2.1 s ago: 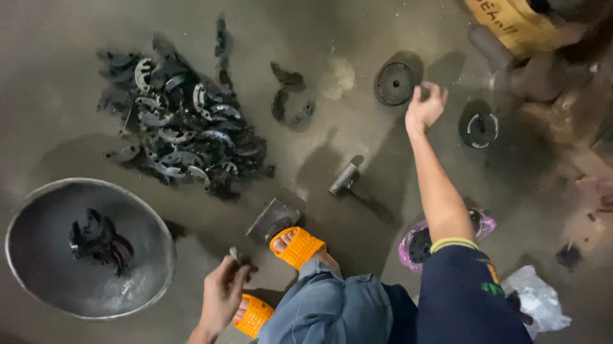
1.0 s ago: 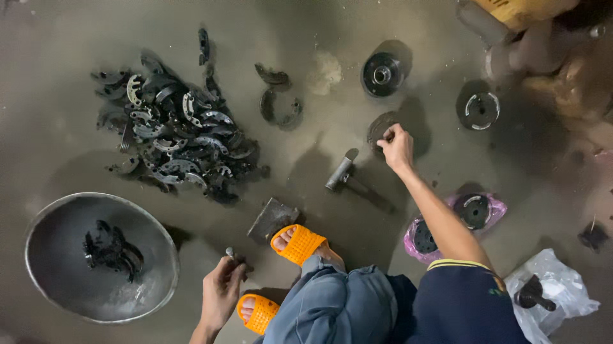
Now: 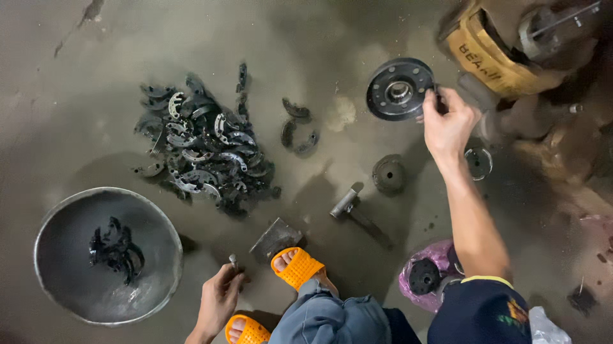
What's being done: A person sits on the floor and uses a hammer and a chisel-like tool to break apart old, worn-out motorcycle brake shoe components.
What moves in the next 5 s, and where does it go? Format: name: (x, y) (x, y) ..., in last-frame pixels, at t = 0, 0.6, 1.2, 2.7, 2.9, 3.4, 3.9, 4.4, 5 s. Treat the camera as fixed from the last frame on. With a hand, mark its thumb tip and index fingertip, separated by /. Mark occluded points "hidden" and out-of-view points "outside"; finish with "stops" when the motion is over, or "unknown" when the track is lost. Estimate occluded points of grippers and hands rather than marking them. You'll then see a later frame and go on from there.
dark round cover disc: (389, 175) (389, 175) (392, 173) (404, 127) (393, 125) (384, 130) stops
black round pulley with metal hub: (399, 90) (388, 122) (384, 129) (384, 129) (384, 129) hidden hidden hidden hidden
steel chisel: (235, 263) (235, 265) (235, 262) (238, 262) (236, 261) (239, 255) (234, 263) (247, 259) (245, 261)
left hand: (242, 276)/(241, 279) (243, 278)/(244, 283) (244, 274)/(244, 279) (243, 274)/(241, 280) (242, 274)/(241, 281) (242, 267)/(242, 265) (244, 261)/(240, 259) (254, 259)/(253, 260) (249, 261)/(249, 263)
right hand: (431, 90)/(428, 93) (403, 133)/(401, 135) (389, 175)/(400, 159) (395, 145)/(411, 107) (388, 146)/(397, 108) (355, 156)/(364, 128) (342, 206)/(353, 188) (360, 223)/(364, 203) (359, 221)/(364, 203)

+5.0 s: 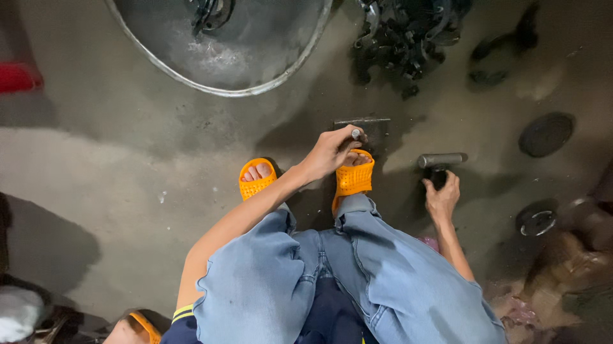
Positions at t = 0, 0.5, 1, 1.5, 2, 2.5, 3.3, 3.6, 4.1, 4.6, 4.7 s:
metal hammer: (442, 165) (450, 166) (392, 114) (422, 77) (421, 88) (373, 81) (414, 48) (416, 56) (351, 96) (418, 229) (420, 236)
steel chisel: (356, 136) (364, 132) (361, 135) (365, 124) (350, 121) (354, 122) (349, 118) (359, 125) (337, 126) (316, 126) (316, 126)
left hand: (359, 139)/(361, 142) (359, 143)/(363, 138) (361, 150)/(359, 142) (351, 134)/(355, 132) (353, 129)/(355, 127) (343, 134)/(365, 125) (353, 126)/(356, 121) (356, 132)/(362, 128) (316, 126)/(314, 116) (348, 148)/(361, 137) (352, 151)/(357, 138)
right hand: (423, 181)/(444, 173) (436, 175)/(444, 173) (405, 138)/(404, 123) (415, 106)/(429, 110) (424, 125)/(431, 111) (393, 118)/(387, 94) (416, 95)/(422, 82) (418, 101)/(425, 97) (346, 129)/(350, 131) (386, 229)/(392, 233) (391, 236)/(394, 243)

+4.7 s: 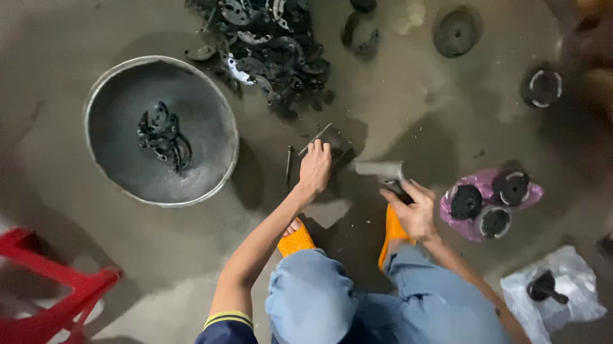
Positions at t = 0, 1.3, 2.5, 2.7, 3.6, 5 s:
metal hammer: (381, 173) (413, 150) (371, 144) (353, 141) (344, 138) (346, 141)
worn curved brake shoe: (331, 153) (193, 138) stops
worn curved brake shoe: hidden (277, 109) (328, 156) stops
left hand: (329, 165)/(322, 154) (286, 113)/(271, 109) (333, 177)/(322, 169) (333, 169)/(323, 169) (333, 170)/(324, 172) (322, 163)/(316, 162)
right hand: (379, 193)/(386, 196) (415, 163)/(424, 151) (370, 174)/(375, 171) (357, 176)/(368, 168) (355, 170)/(368, 158) (365, 170)/(374, 164)

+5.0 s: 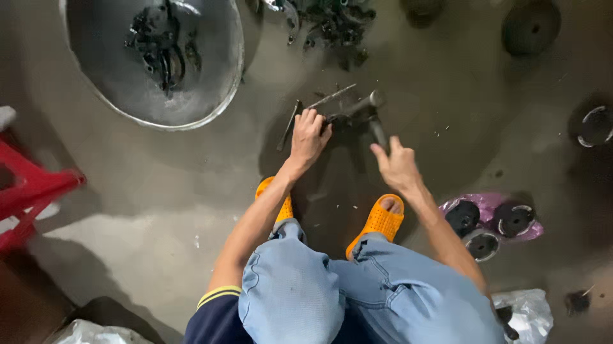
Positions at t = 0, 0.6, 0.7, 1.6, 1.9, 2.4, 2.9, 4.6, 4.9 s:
metal hammer: (365, 107) (419, 111) (428, 119) (429, 109) (428, 105) (415, 67) (343, 60) (569, 131) hidden
steel chisel: (288, 125) (288, 125) (288, 125) (280, 100) (304, 86) (316, 95) (326, 103) (510, 160) (553, 183)
left hand: (329, 124)/(324, 122) (330, 131)/(318, 131) (329, 136)/(314, 131) (290, 112)/(290, 100) (313, 97)/(310, 89) (317, 99)/(317, 99) (324, 118)/(324, 106) (491, 185)/(513, 165) unknown
right hand: (374, 147)/(386, 143) (408, 153)/(411, 165) (423, 158)/(426, 170) (436, 132)/(444, 109) (430, 128)/(443, 106) (406, 91)/(420, 86) (354, 79)/(356, 66) (585, 170)/(570, 130) unknown

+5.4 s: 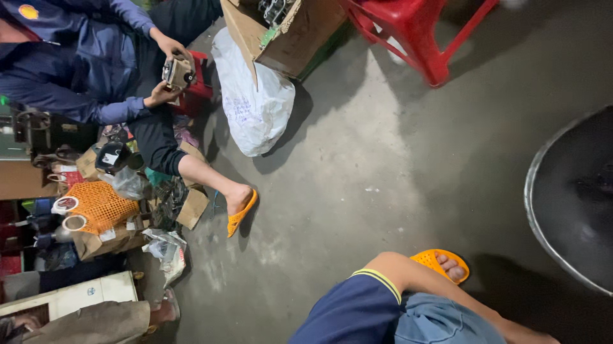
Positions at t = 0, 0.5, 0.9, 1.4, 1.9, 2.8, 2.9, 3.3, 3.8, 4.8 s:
metal hammer: hidden hidden (436, 166) (417, 155) (409, 146) (391, 135) (421, 132) (416, 140) (405, 146) (418, 153)
steel chisel: (519, 309) outside (347, 127) (338, 139) (340, 141) (329, 128) (330, 125) (344, 139) (342, 144) (355, 147)

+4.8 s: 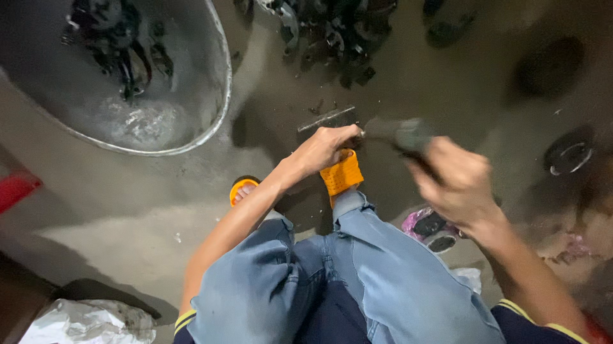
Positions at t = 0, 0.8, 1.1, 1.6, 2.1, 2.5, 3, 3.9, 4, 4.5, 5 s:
metal hammer: (402, 136) (375, 158) (436, 136) (425, 123) (476, 119) (374, 142) (411, 225) (422, 146) (425, 144) (434, 152) (408, 174)
steel chisel: (360, 135) (351, 136) (365, 126) (374, 130) (327, 103) (291, 113) (278, 131) stops
worn curved brake shoe: (351, 144) (351, 144) (351, 144) (351, 144) (351, 144) (351, 144) (348, 101) hidden hidden hidden hidden
worn curved brake shoe: hidden hidden hidden hidden hidden hidden hidden (282, 19) (264, 19) (294, 57) (326, 136)
left hand: (350, 155)/(357, 141) (345, 156)/(349, 143) (350, 149)/(362, 134) (351, 148)/(358, 142) (330, 129)/(339, 121) (282, 137)/(287, 126) (339, 115)/(337, 104) (290, 56)/(275, 37) (279, 55)/(270, 48) (295, 89)/(290, 84) (330, 153)/(321, 148)
right hand: (415, 159)/(421, 149) (403, 177)/(394, 158) (436, 164)/(446, 148) (428, 156)/(432, 136) (450, 150)/(459, 135) (371, 170)/(381, 152) (399, 238)/(399, 234) (414, 162)/(429, 151) (415, 161)/(429, 150) (409, 182)/(425, 165) (385, 191)/(383, 196)

